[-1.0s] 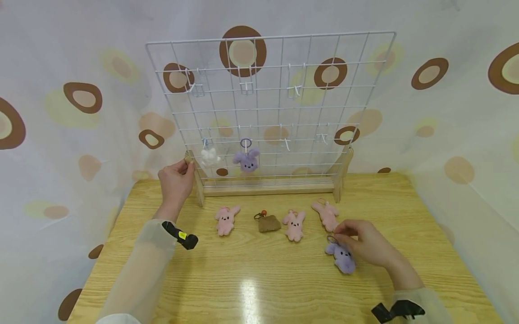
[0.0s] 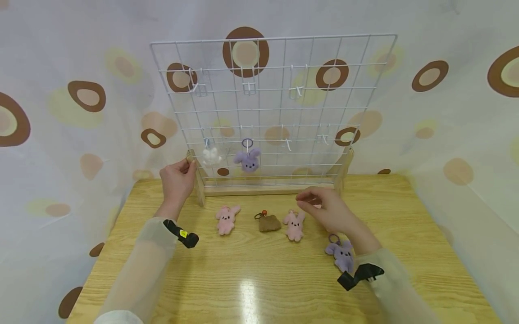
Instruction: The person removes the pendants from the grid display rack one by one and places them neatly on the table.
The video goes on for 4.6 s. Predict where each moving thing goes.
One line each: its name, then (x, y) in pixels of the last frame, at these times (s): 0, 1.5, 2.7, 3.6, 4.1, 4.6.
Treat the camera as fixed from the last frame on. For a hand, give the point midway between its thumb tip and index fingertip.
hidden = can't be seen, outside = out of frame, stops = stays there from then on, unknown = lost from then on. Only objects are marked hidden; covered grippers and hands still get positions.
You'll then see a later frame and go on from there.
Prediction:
purple plush bunny keychain: (249, 161) (249, 161) (246, 163) (248, 164) (250, 166) (252, 174)
right hand: (301, 200) (260, 154) (256, 146) (258, 144) (259, 147) (261, 154)

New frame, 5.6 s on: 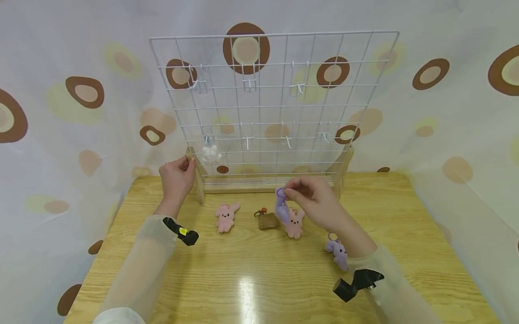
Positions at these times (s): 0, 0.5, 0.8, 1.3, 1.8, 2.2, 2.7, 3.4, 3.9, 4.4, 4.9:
purple plush bunny keychain: (282, 210) (293, 221) (297, 228) (307, 239) (310, 254) (307, 266) (305, 284) (300, 267) (297, 262) stops
right hand: (290, 191) (301, 204) (306, 213) (317, 225) (319, 239) (316, 252) (312, 266) (306, 244) (300, 237) (299, 229) (299, 228)

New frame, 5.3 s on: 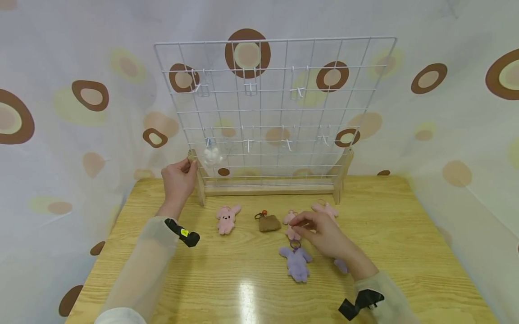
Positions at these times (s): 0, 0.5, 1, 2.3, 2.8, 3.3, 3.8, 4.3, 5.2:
white plush puppy keychain: (212, 156) (212, 156) (212, 156) (212, 156) (208, 158) (205, 160) (208, 165) (215, 171) (243, 187)
right hand: (297, 225) (281, 212) (251, 188) (217, 145) (217, 142) (215, 144) (217, 147) (223, 153) (246, 167)

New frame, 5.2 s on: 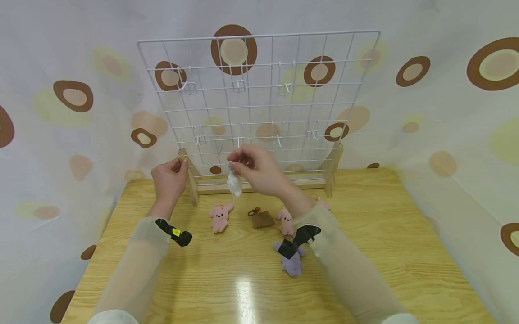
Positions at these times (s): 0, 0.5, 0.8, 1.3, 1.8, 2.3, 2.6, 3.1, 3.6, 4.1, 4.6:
white plush puppy keychain: (234, 184) (245, 201) (247, 208) (252, 219) (255, 232) (256, 241) (258, 244) (258, 255) (260, 272) (261, 258) (258, 255)
right hand: (237, 165) (247, 182) (251, 191) (256, 205) (257, 217) (260, 226) (262, 230) (262, 241) (263, 254) (263, 241) (257, 235)

